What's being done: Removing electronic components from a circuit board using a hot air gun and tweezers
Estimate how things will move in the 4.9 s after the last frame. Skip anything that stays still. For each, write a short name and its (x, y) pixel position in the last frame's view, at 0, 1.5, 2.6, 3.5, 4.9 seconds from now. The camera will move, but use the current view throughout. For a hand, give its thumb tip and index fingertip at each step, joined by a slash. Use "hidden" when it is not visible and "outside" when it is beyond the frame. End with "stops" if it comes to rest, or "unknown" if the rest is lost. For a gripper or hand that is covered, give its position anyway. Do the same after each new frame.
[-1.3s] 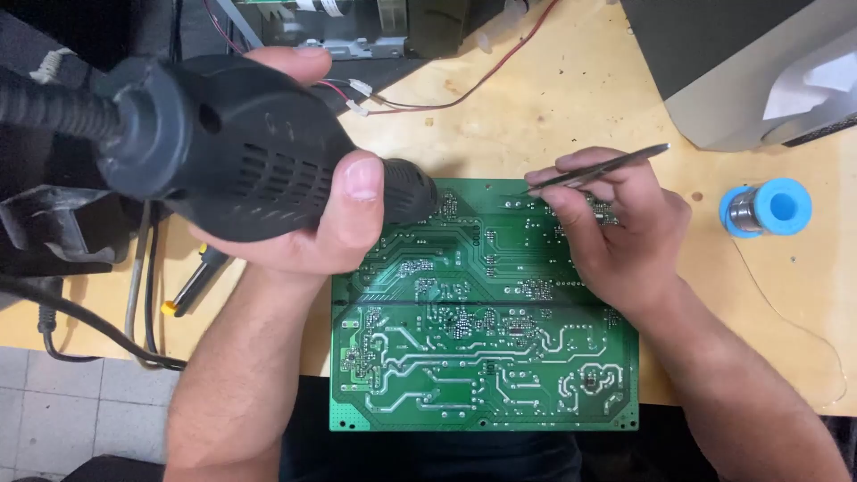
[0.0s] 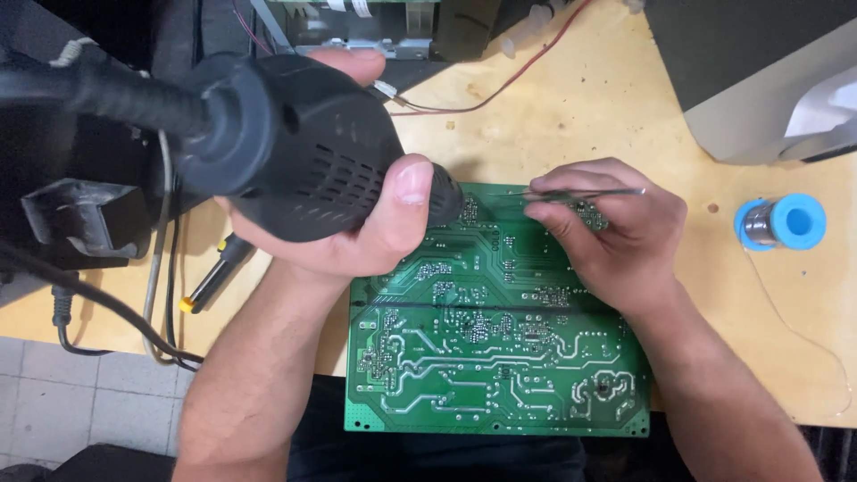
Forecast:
left hand: (423, 157)/(319, 72) (420, 159)/(344, 89) (420, 157)/(354, 109) (428, 156)/(360, 107) (435, 174)/(351, 108)
right hand: (526, 205)/(550, 215) (521, 205)/(534, 200) (520, 206)/(563, 240) (514, 212)/(569, 250) (518, 212)/(550, 235)

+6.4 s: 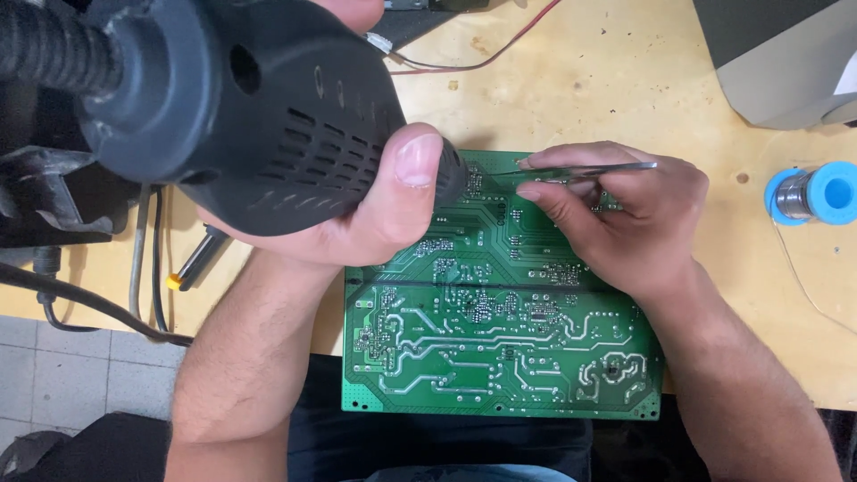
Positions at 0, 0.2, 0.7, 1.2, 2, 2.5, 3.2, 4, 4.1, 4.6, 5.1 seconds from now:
left hand: (430, 129)/(355, 52) (428, 128)/(340, 46) (427, 129)/(348, 43) (429, 126)/(356, 63) (430, 128)/(351, 48) (428, 128)/(344, 47) (432, 130)/(361, 57) (427, 125)/(339, 45) (432, 123)/(349, 40) (429, 123)/(342, 46) (429, 112)/(365, 77)
right hand: (523, 185)/(559, 211) (523, 186)/(564, 213) (520, 187)/(561, 214) (522, 189)/(560, 213) (520, 188)/(565, 218) (521, 188)/(559, 212) (517, 190)/(555, 213) (515, 187)/(553, 215) (515, 188)/(535, 194) (516, 186)/(545, 210) (530, 179)/(557, 196)

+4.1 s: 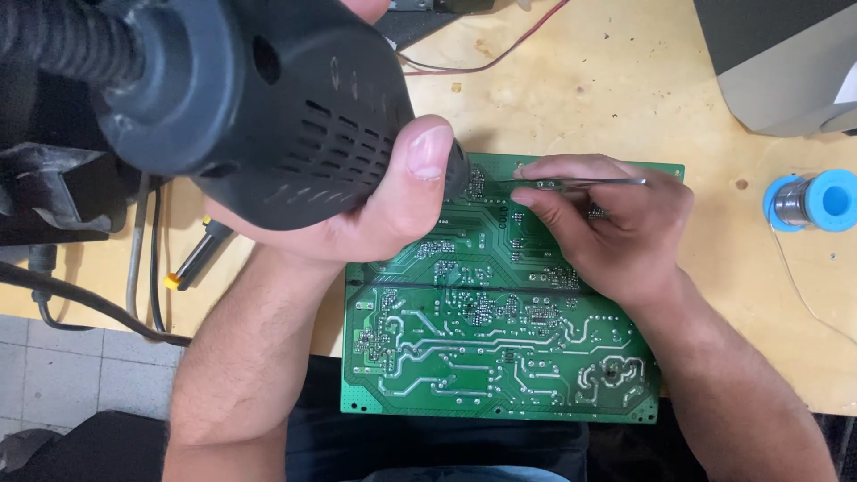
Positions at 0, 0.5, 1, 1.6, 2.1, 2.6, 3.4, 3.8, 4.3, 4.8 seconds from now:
black hot air gun: (297, 115) (296, 114) (292, 107) (287, 81) (294, 66) stops
metal tweezers: (568, 181) (572, 182) (593, 174) stops
left hand: (441, 126)/(358, 41) (438, 126)/(352, 47) (438, 115)/(374, 78) (417, 86)/(281, 8) (424, 60)/(348, 118) (422, 47)/(363, 106) (421, 52)/(362, 104) (423, 55)/(359, 100) (424, 53)/(360, 104) (424, 51)/(360, 108)
right hand: (518, 190)/(538, 198) (519, 189)/(547, 213) (533, 182)/(560, 199) (530, 179)/(569, 210) (530, 181)/(569, 213) (529, 181)/(575, 216) (530, 182)/(566, 213) (530, 182)/(569, 213) (530, 184)/(570, 215) (531, 181)/(565, 209)

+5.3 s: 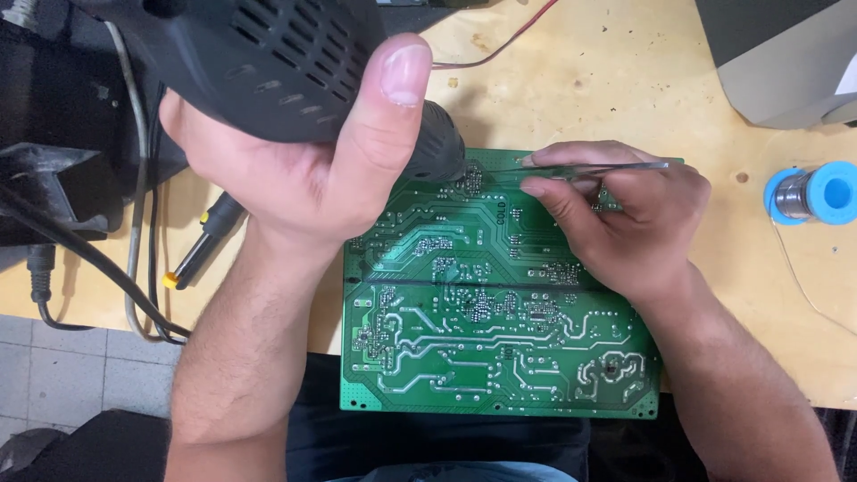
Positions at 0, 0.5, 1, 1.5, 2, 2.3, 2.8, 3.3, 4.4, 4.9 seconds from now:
black hot air gun: (284, 58) (285, 60) (284, 60) (285, 60) (284, 61) (286, 61) (287, 65) (285, 78) (275, 77) (272, 78)
metal tweezers: (587, 167) (585, 167) (586, 168) (586, 167) (585, 168) (585, 168) (586, 168) (583, 169) (562, 179) (570, 182)
left hand: (410, 46)/(348, 109) (416, 51)/(353, 100) (414, 50)/(346, 95) (416, 54)/(349, 94) (416, 51)/(348, 99) (416, 50)/(348, 96) (420, 55)/(347, 106) (429, 77)/(340, 86) (419, 70)/(335, 79) (419, 73)/(327, 72)
right hand: (525, 180)/(563, 206) (525, 179)/(567, 213) (526, 178)/(568, 210) (526, 181)/(569, 212) (525, 180)/(570, 214) (526, 180)/(566, 211) (526, 180)/(566, 208) (526, 180)/(562, 211) (512, 186)/(549, 209) (516, 184)/(535, 190)

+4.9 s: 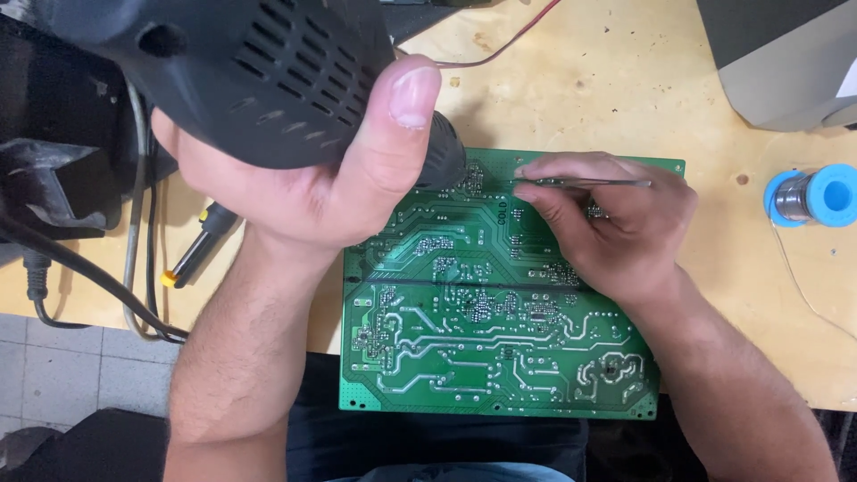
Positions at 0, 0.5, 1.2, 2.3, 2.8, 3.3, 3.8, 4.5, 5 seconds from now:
black hot air gun: (276, 75) (275, 77) (276, 77) (292, 88) (291, 88) (289, 83) (278, 80) (265, 84) (372, 119)
metal tweezers: (572, 182) (563, 186) (580, 188) (672, 145) (664, 146) (662, 147) (658, 148) (751, 295) (731, 312)
left hand: (425, 71)/(331, 70) (424, 75)/(330, 51) (422, 77)/(317, 35) (432, 97)/outside (433, 90)/outside (436, 83)/(338, 52) (424, 75)/(319, 26) (390, 78)/(195, 26) (344, 57)/(312, 16)
right hand: (518, 184)/(537, 191) (511, 191)/(530, 186) (516, 186)/(534, 189) (635, 141)/(615, 135) (632, 142)/(613, 137) (632, 142)/(612, 139) (629, 147)/(610, 140) (733, 272)/(728, 251) (711, 282)/(716, 284)

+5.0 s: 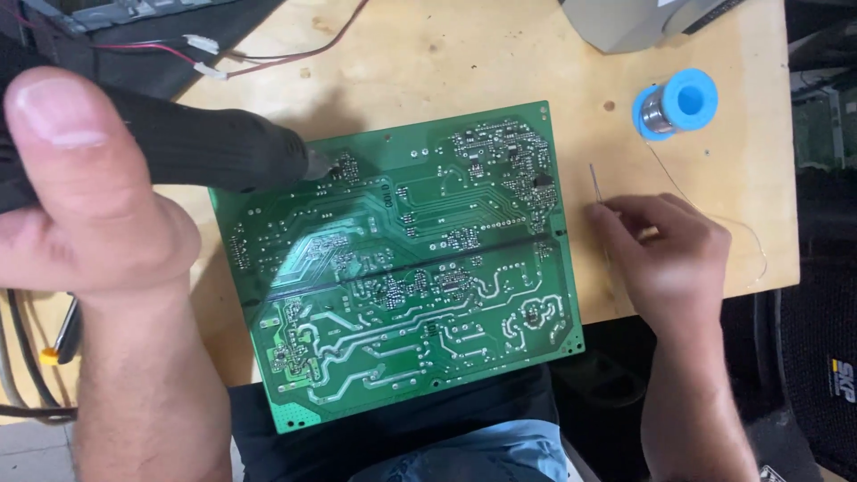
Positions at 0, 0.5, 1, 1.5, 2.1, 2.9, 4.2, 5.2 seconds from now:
black hot air gun: (141, 137) (139, 142) outside (17, 146) outside outside outside outside
metal tweezers: (604, 234) (583, 232) (583, 232) (583, 232) (583, 232) (583, 232) (583, 232) (647, 218)
thin solder wire: (716, 220) (716, 220) (668, 247) (656, 254) (687, 226) (284, 124) (349, 6) (360, 66)
left hand: (54, 78)/(6, 40) (58, 87)/(8, 65) (83, 74)/(23, 79) (70, 74)/(6, 39) (90, 77)/outside (108, 78)/(51, 97) (133, 87)/(0, 77) (110, 74)/(70, 142)
right hand: (598, 210)/(603, 210) (722, 216)/(768, 185) (706, 274)/(695, 269) (675, 308)/(685, 287) (683, 214)/(696, 197) (340, 126)/(343, 128) outside (671, 210)/(649, 210)

